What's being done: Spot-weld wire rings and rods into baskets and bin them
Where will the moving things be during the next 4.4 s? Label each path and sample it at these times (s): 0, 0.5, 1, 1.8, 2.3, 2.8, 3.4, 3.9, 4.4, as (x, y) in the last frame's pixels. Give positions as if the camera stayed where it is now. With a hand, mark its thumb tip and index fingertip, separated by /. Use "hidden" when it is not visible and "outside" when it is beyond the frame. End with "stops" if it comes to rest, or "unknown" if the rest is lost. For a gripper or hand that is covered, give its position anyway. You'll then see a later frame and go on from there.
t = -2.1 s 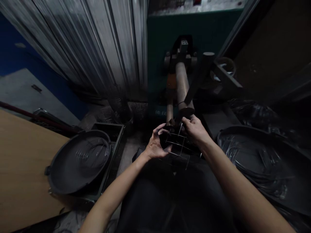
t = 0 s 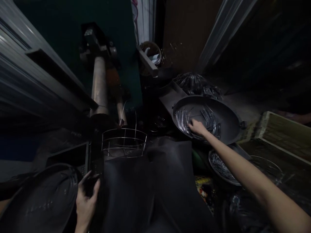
round wire basket: (125, 144) (125, 144) (126, 144) (131, 137) (126, 140) (153, 172) (149, 182) (154, 181) (153, 181)
curved wire handle: (123, 111) (123, 111) (130, 121) hidden hidden (147, 113) (138, 139) (137, 139) (141, 138)
curved wire handle: hidden (172, 150) (135, 110) (119, 126) (124, 128) (146, 119) (135, 147) (135, 144) (142, 143)
left hand: (101, 179)/(92, 170) (170, 172)/(179, 165) (111, 158)/(103, 136) (110, 143)/(91, 129) (109, 140)/(91, 125) (144, 210)/(155, 201) (144, 178)/(151, 164) (142, 166)/(146, 158) (147, 161)/(151, 160)
right hand: (187, 121)/(191, 121) (159, 102)/(183, 112) (130, 122)/(132, 122) (109, 118)/(120, 117) (114, 116)/(120, 115) (152, 136)/(158, 131) (127, 136)/(123, 135) (136, 135)/(130, 132) (141, 137)/(136, 128)

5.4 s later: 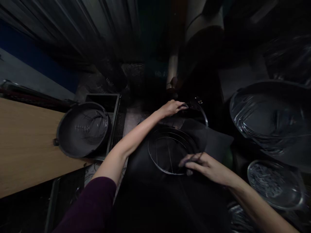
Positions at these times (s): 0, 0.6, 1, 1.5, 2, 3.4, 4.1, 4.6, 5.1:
round wire basket: (170, 151) (172, 152) (174, 152) (178, 148) (180, 121) (175, 103) (175, 106) (171, 105) (171, 106)
curved wire handle: (195, 106) (182, 106) (191, 103) (189, 104) (197, 72) hidden hidden hidden hidden
curved wire handle: (199, 109) (185, 109) (194, 108) (192, 108) (201, 77) hidden hidden hidden hidden
left hand: (184, 108)/(186, 108) (179, 104)/(184, 104) (163, 170)/(172, 157) (168, 148)/(170, 128) (168, 121)/(164, 105) (165, 105)/(160, 77) (161, 101)/(153, 82) (158, 99)/(145, 76) (160, 102)/(150, 76)
right hand: (188, 164)/(185, 169) (176, 161)/(167, 163) (185, 144)/(184, 140) (176, 131)/(180, 128) (180, 96)/(187, 97) (171, 76)/(185, 77) (183, 69)/(191, 67) (174, 63)/(185, 68) (182, 51)/(193, 56)

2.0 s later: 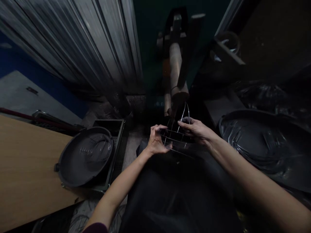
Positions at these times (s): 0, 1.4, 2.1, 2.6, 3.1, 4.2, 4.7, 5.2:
round wire basket: (179, 142) (173, 128) (173, 130) (170, 128) (170, 129) (200, 226) outside outside
curved wire handle: (185, 107) hidden hidden hidden hidden (201, 149) (186, 152) (180, 140)
curved wire handle: (188, 110) hidden hidden hidden hidden (204, 149) (188, 153) (181, 141)
left hand: (169, 143)/(165, 129) (166, 128)/(161, 109) (162, 126)/(156, 112) (160, 124)/(150, 108) (161, 126)/(154, 108) (177, 150)/(177, 156) (176, 155)/(178, 151) (171, 143)/(174, 138)
right hand: (176, 122)/(182, 123) (168, 109)/(178, 109) (176, 104)/(181, 103) (169, 101)/(177, 104) (174, 94)/(181, 97) (232, 172)/(217, 164) (204, 160)/(194, 150) (198, 148)/(185, 136)

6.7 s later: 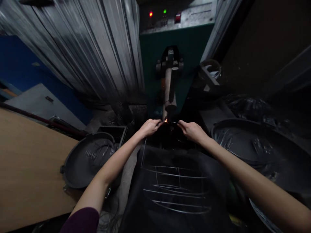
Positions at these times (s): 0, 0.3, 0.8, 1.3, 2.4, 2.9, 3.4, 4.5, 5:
round wire basket: (177, 190) (173, 188) (164, 187) (169, 184) (176, 177) (162, 148) (159, 143) (150, 135) (149, 134)
curved wire handle: (170, 122) (168, 122) (167, 125) (168, 122) (196, 119) (191, 125) (187, 132) (174, 124) (174, 122)
curved wire handle: (172, 122) (169, 122) (168, 125) (170, 123) (198, 120) (192, 129) (188, 136) (175, 127) (175, 125)
left hand: (164, 123)/(164, 125) (160, 124)/(160, 126) (157, 126)/(157, 128) (157, 123)/(158, 125) (149, 158)/(157, 166) (155, 140)/(155, 142) (152, 134)/(153, 134) (141, 129)/(145, 129) (140, 127)/(145, 127)
right hand: (178, 126)/(179, 127) (176, 125)/(177, 127) (179, 131)/(179, 136) (180, 127)/(180, 133) (221, 143)/(212, 144) (267, 203)/(271, 205) unknown

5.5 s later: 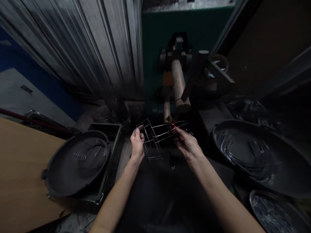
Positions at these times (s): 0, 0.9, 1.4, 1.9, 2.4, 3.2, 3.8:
round wire basket: (150, 139) (154, 150) (158, 158) (159, 149) (154, 144) (147, 141) (147, 140)
curved wire handle: (178, 123) (176, 137) (188, 131) (191, 131) (187, 131) (179, 127) (177, 125)
curved wire handle: (179, 127) (178, 138) (191, 133) (192, 136) (187, 135) (180, 132) (179, 129)
short metal rod: hidden hidden hidden hidden hidden (180, 132) (175, 128)
left hand: (139, 127)/(143, 126) (151, 151)/(154, 150) (142, 142)/(150, 146) (148, 138)/(151, 139) (146, 136)/(148, 136) (137, 133)/(141, 133) (136, 130)/(141, 130)
right hand: (174, 128)/(178, 129) (170, 143)/(169, 141) (173, 174)/(169, 172) (266, 208)/(272, 216) unknown

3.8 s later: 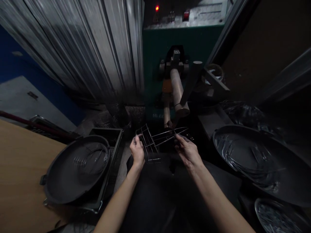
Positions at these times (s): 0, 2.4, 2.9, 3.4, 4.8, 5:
round wire basket: hidden (82, 176) (79, 163) (173, 161) (178, 183) (178, 183)
left hand: (137, 134)/(142, 134) (47, 209)/(47, 203) (66, 159)/(70, 162) (136, 147)/(140, 154) (242, 199)/(243, 177) (224, 198)/(232, 203)

